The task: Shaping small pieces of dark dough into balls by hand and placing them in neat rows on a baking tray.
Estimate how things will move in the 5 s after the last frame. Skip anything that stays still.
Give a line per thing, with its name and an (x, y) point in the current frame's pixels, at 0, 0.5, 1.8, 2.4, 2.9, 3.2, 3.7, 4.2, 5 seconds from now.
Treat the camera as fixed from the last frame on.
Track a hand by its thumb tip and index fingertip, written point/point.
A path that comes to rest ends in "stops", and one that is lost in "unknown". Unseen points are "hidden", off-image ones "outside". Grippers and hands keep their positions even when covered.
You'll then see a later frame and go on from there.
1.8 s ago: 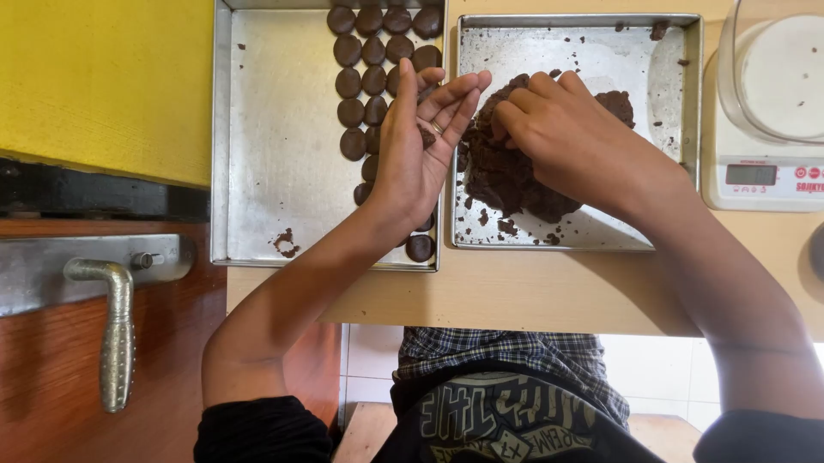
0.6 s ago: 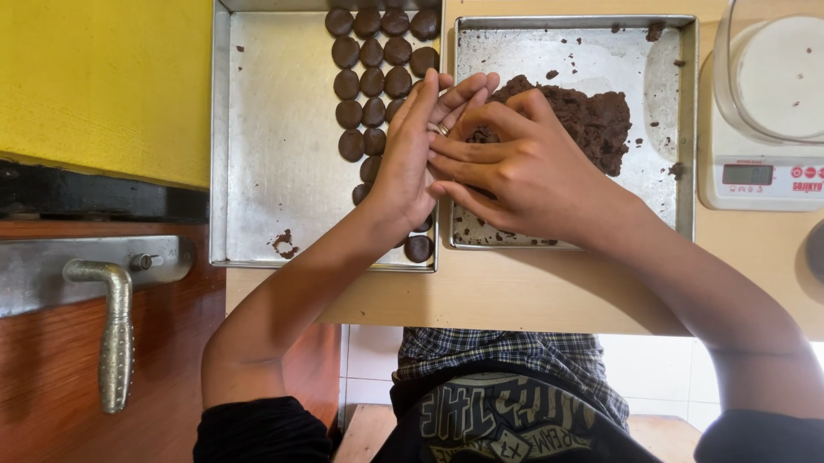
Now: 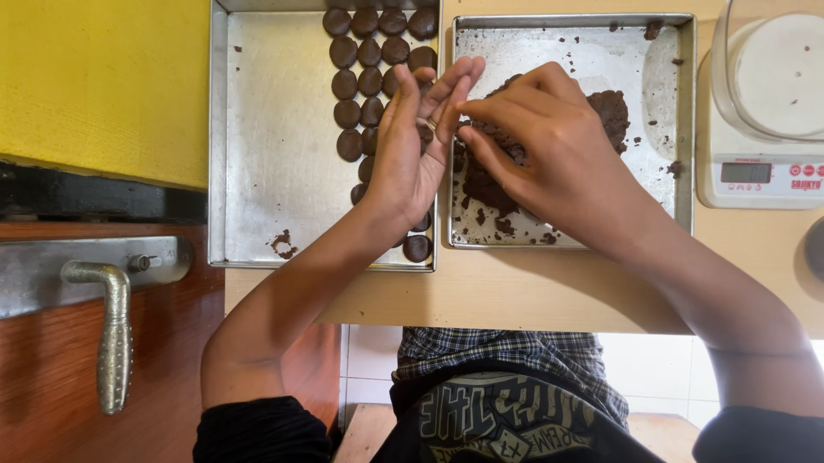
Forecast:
left hand: (399, 69)/(431, 76) (376, 61)/(421, 72) (383, 64)/(424, 76) (384, 64)/(425, 77) (390, 63)/(426, 78) (408, 64)/(428, 76) (440, 75)/(456, 87) (427, 73)/(449, 85) (400, 73)/(463, 86)
right hand: (462, 139)/(458, 107) (502, 141)/(490, 109) (544, 140)/(497, 146) (490, 148)/(481, 153) (471, 163)/(480, 143) (473, 154)/(475, 138) (443, 145)/(445, 128) (420, 156)/(418, 129) (440, 143)/(428, 147)

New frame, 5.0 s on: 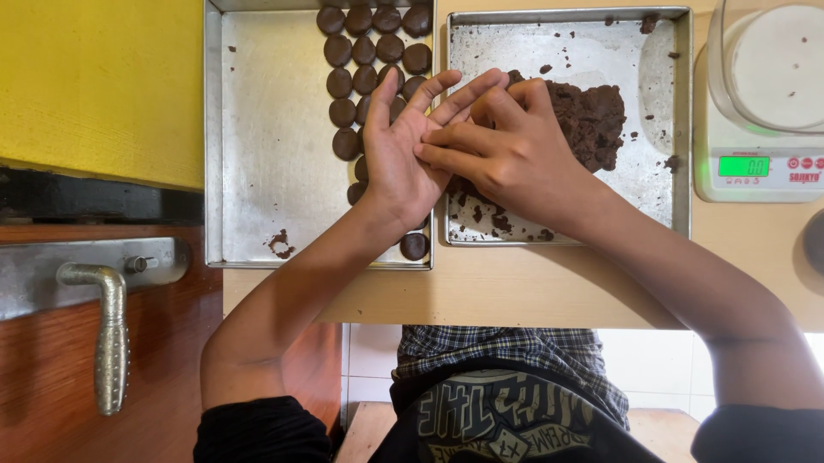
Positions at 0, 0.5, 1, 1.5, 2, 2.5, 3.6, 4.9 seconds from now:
small dark dough piece: (413, 145) (411, 145) hidden hidden hidden (445, 120) hidden hidden
left hand: (393, 71)/(457, 83) (382, 72)/(427, 73) (374, 68)/(462, 62) (344, 62)/(481, 40) (348, 65)/(487, 51) (366, 65)/(502, 66) (344, 69)/(470, 49) (345, 81)/(437, 12)
right hand: (434, 141)/(422, 145) (413, 173)/(408, 124) (402, 169)/(394, 117) (438, 180)/(411, 145) (426, 230)/(400, 162) (455, 161)/(431, 76) (455, 216)/(418, 159) (379, 214)/(350, 70)

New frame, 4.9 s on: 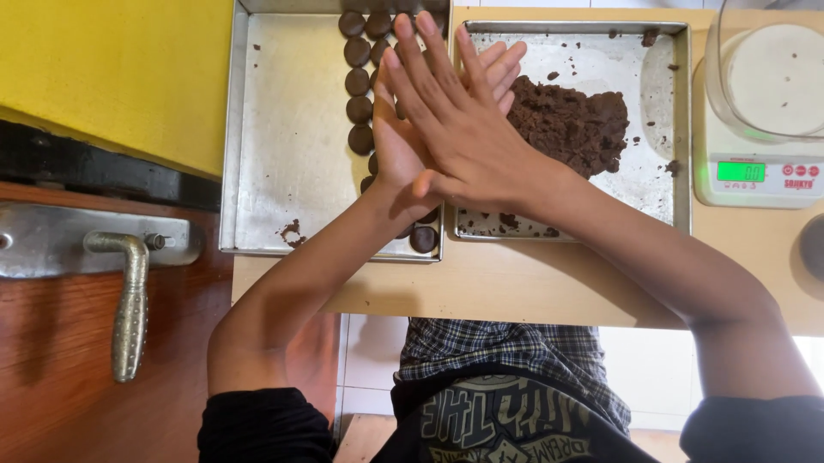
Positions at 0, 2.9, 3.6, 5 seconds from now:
right hand: (403, 192)/(381, 57) (404, 221)/(390, 206) (511, 198)/(492, 150) (518, 154)/(521, 143)

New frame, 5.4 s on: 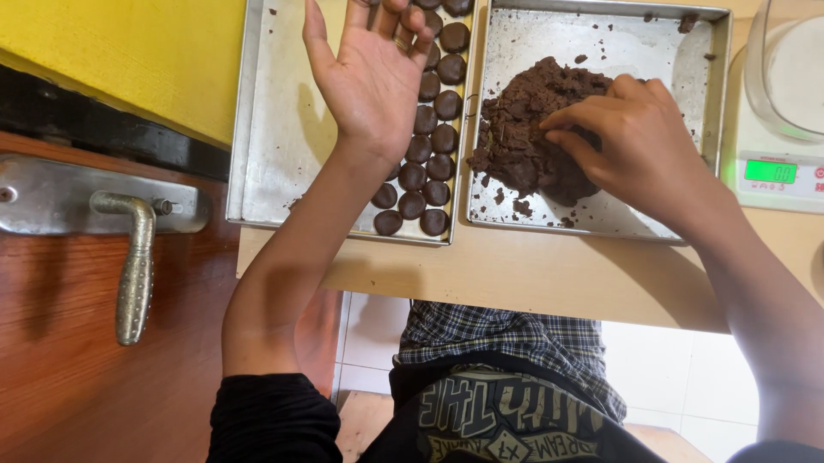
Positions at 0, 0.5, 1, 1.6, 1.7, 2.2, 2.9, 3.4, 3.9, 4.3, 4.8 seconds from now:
small dark dough piece: hidden hidden hidden (504, 143) (503, 126) (443, 114) (431, 101) (432, 102) (436, 103) (440, 107) (433, 123)
left hand: (310, 5)/outside (318, 5)/outside (320, 6)/outside (345, 6)/outside (368, 5)/outside (446, 22)/(504, 32) (416, 19)/(457, 29) (416, 18)/(456, 30) (423, 20)/(462, 31) (434, 23)/(473, 33) (423, 24)/(476, 37)
right hand: (556, 140)/(547, 129) (479, 166)/(461, 149) (495, 162)/(481, 150) (510, 150)/(509, 132) (509, 145)/(507, 113) (439, 119)/(449, 103) (497, 153)/(503, 164) (484, 157)/(490, 156) (503, 130)/(511, 106) (475, 102)/(470, 86) (437, 128)/(431, 107)

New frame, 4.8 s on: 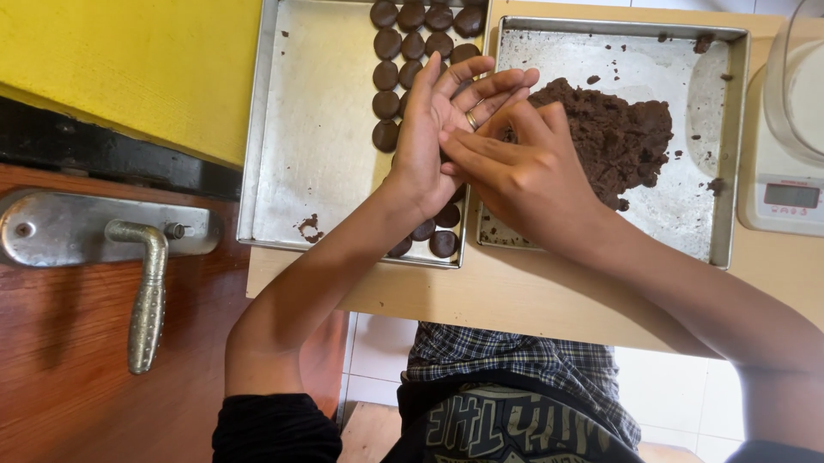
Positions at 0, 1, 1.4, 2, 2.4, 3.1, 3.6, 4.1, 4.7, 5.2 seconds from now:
small dark dough piece: (445, 153) (459, 141) hidden hidden hidden hidden (471, 148) (455, 144) (438, 140) (440, 140)
left hand: (436, 57)/(489, 69) (434, 51)/(525, 65) (438, 51)/(532, 66) (420, 39)/(547, 56) (415, 50)/(552, 67) (419, 48)/(546, 65) (385, 44)/(530, 39) (394, 60)/(527, 46) (381, 58)/(485, 31) (389, 56)/(491, 34)
right hand: (449, 157)/(443, 138) (463, 128)/(463, 131) (455, 139)/(453, 108) (481, 157)/(466, 106) (446, 232)/(434, 168) (527, 142)/(485, 105) (499, 235)/(455, 167) (456, 238)/(415, 155) (533, 43)/(543, 52) (490, 171)/(521, 137)

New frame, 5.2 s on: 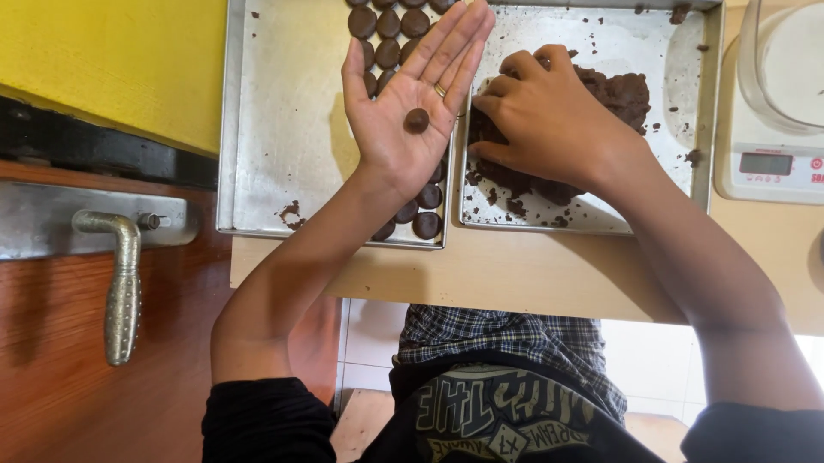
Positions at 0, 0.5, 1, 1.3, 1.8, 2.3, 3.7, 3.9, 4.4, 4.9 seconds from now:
small dark dough piece: (416, 121) (419, 121) (418, 122) (419, 122) (416, 120) (421, 120) (411, 115) (410, 120) (411, 122) (420, 138)
left hand: (358, 34)/(463, 9) (359, 34)/(464, 10) (360, 32)/(461, 10) (366, 33)/(463, 13) (363, 37)/(453, 16) (383, 32)/(478, 25) (355, 40)/(445, 14) (363, 41)/(457, 18) (377, 33)/(470, 23) (377, 31)/(491, 25)
right hand: (470, 152)/(500, 116) (481, 128)/(500, 125) (486, 117)/(496, 116) (495, 78)/(506, 75) (483, 71)/(477, 63) (443, 106)/(437, 110) (427, 121)/(426, 68) (430, 122)/(403, 90) (419, 123)/(396, 98) (421, 111)/(417, 128)

